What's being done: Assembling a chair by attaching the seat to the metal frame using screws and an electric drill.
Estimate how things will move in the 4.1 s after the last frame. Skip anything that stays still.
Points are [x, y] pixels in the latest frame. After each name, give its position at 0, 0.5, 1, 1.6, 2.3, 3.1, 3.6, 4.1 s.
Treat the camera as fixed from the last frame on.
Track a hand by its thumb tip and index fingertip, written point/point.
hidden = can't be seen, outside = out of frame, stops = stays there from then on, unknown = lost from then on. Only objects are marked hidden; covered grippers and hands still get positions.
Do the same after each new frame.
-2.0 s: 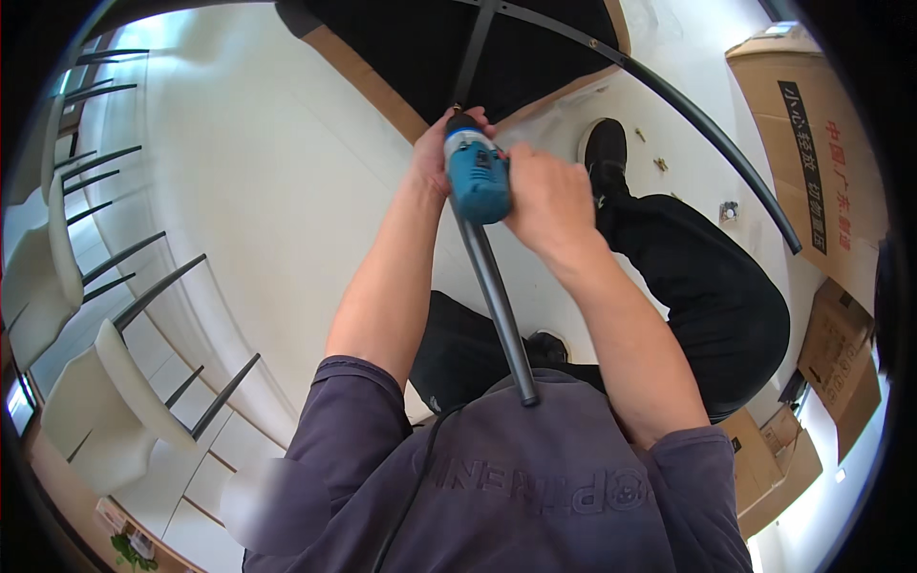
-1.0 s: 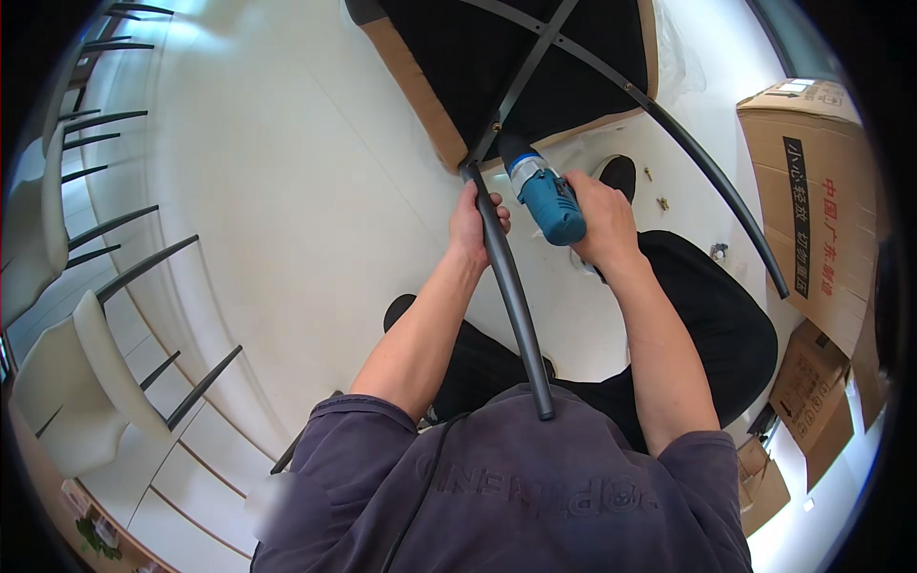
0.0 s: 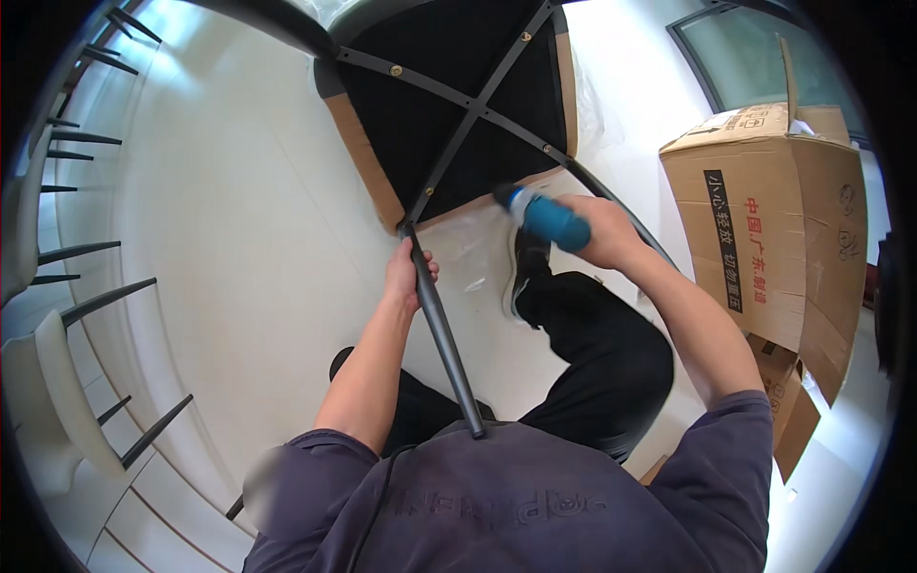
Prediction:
teal cordless drill: [549, 219] [601, 202] [601, 203] [592, 205] [587, 205] [611, 91] [602, 86] [599, 78]
right hand: [559, 238]/[556, 220] [581, 220]/[577, 217] [582, 220]/[577, 216] [574, 225]/[569, 217] [574, 224]/[575, 215] [589, 110]/[581, 109] [593, 111]/[596, 98] [596, 111]/[600, 91]

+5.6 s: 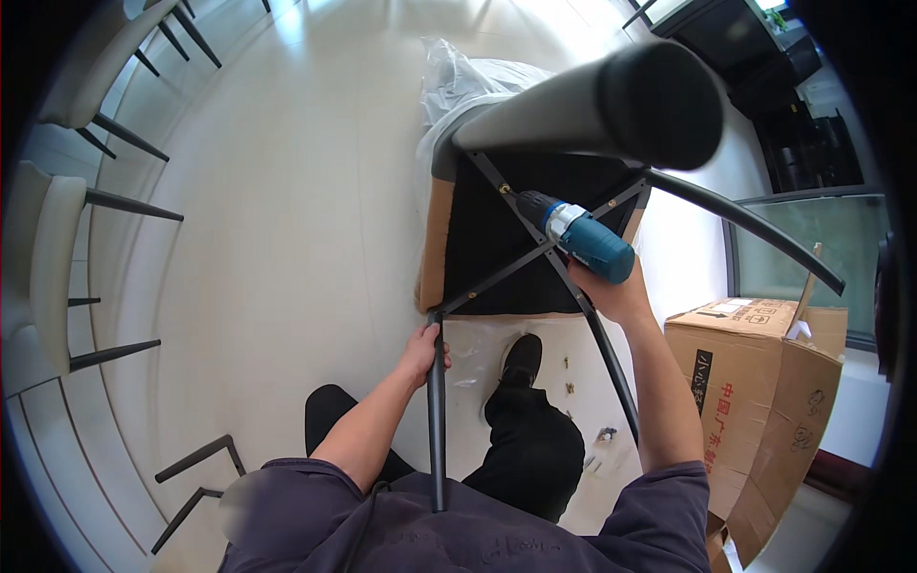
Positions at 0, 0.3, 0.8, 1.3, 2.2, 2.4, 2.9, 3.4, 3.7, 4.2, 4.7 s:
teal cordless drill: [587, 241] [560, 248] [557, 250] [529, 255] hidden hidden hidden hidden hidden hidden hidden
tan chair with black metal legs: [545, 244] [541, 246] [542, 245] [538, 242] [526, 241] [526, 241] [530, 246] [532, 244] [578, 210] hidden hidden
left hand: [433, 326]/[439, 331] [435, 326]/[441, 330] [439, 328]/[446, 330] [434, 324]/[441, 328] [397, 253]/[391, 265] [395, 177]/[406, 193] [441, 173]/[424, 191] [450, 156]/[436, 169] [461, 76]/[455, 94] unknown
right hand: [566, 271]/[577, 252] [572, 259]/[582, 233] [588, 265]/[582, 233] [561, 215]/[566, 221] [523, 485]/[529, 478] [506, 482]/[507, 479] [646, 234]/[623, 237] [649, 197]/[627, 203] [746, 184]/[707, 164] unknown

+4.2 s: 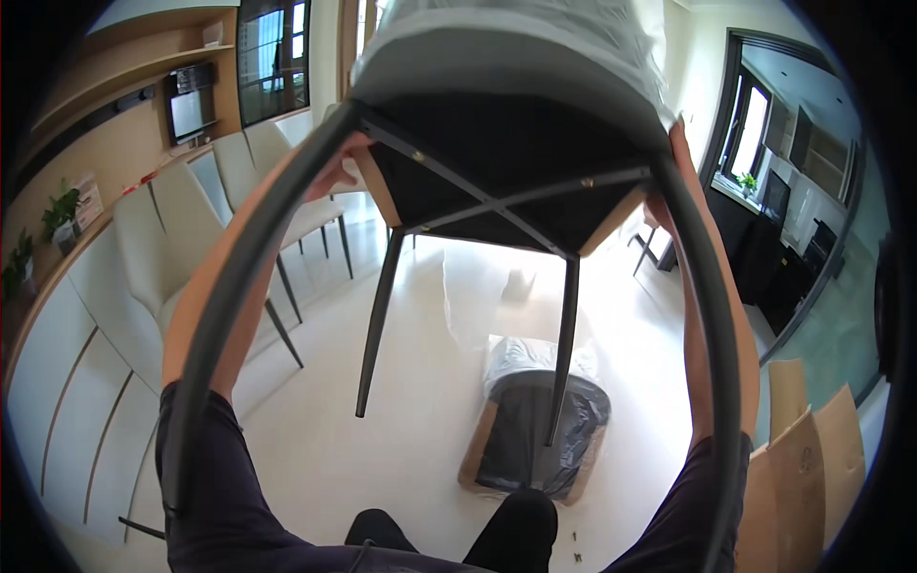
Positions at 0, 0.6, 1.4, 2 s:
tan chair with black metal legs: [496, 198] [330, 272] [349, 347] [363, 356]
left hand: [369, 137]/[377, 135] [209, 180]/[249, 187] [273, 291]/[277, 298] [282, 285]/[286, 285]
right hand: [691, 142]/[630, 119] [469, 145]/[469, 158] [439, 254]/[434, 258] [447, 291]/[456, 330]

